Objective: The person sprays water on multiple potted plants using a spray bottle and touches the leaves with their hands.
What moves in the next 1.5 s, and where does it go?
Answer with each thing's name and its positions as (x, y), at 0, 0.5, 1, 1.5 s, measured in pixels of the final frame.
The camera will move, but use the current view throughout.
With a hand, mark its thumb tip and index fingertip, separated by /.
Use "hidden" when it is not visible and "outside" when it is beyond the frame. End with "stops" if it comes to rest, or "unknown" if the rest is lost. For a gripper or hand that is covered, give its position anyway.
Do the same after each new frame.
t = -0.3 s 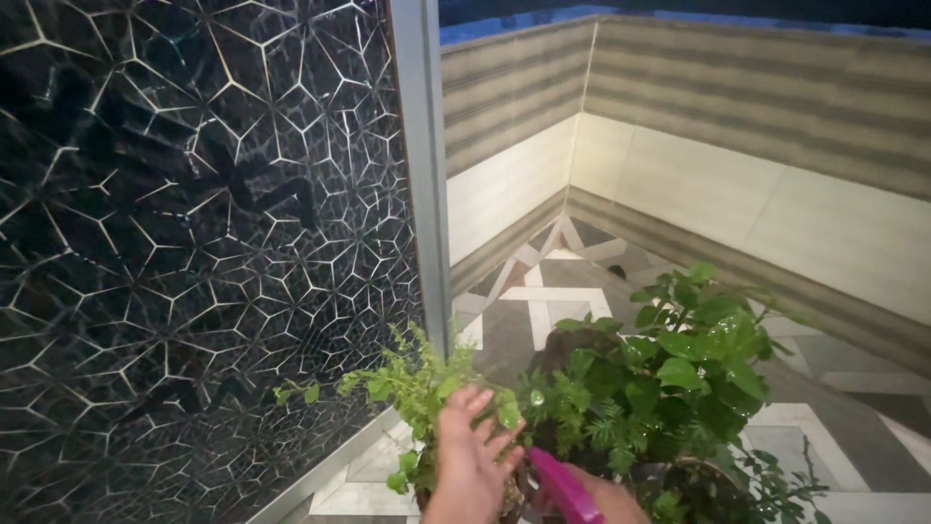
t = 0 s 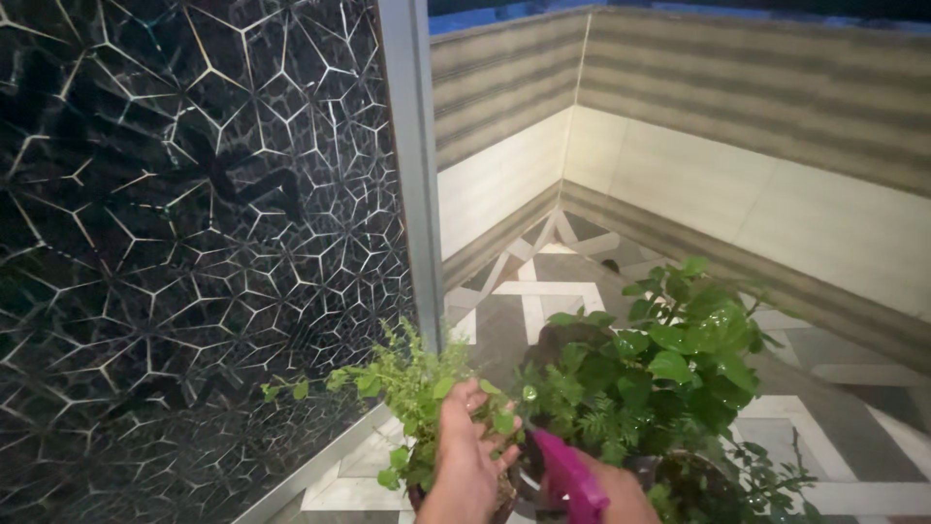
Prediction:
left hand: (470, 383)/(488, 392) (465, 388)/(490, 397) (466, 383)/(493, 395) (407, 363)/(425, 367)
right hand: (561, 491)/(545, 444) (553, 494)/(543, 452) (548, 490)/(546, 445) (548, 492)/(550, 462)

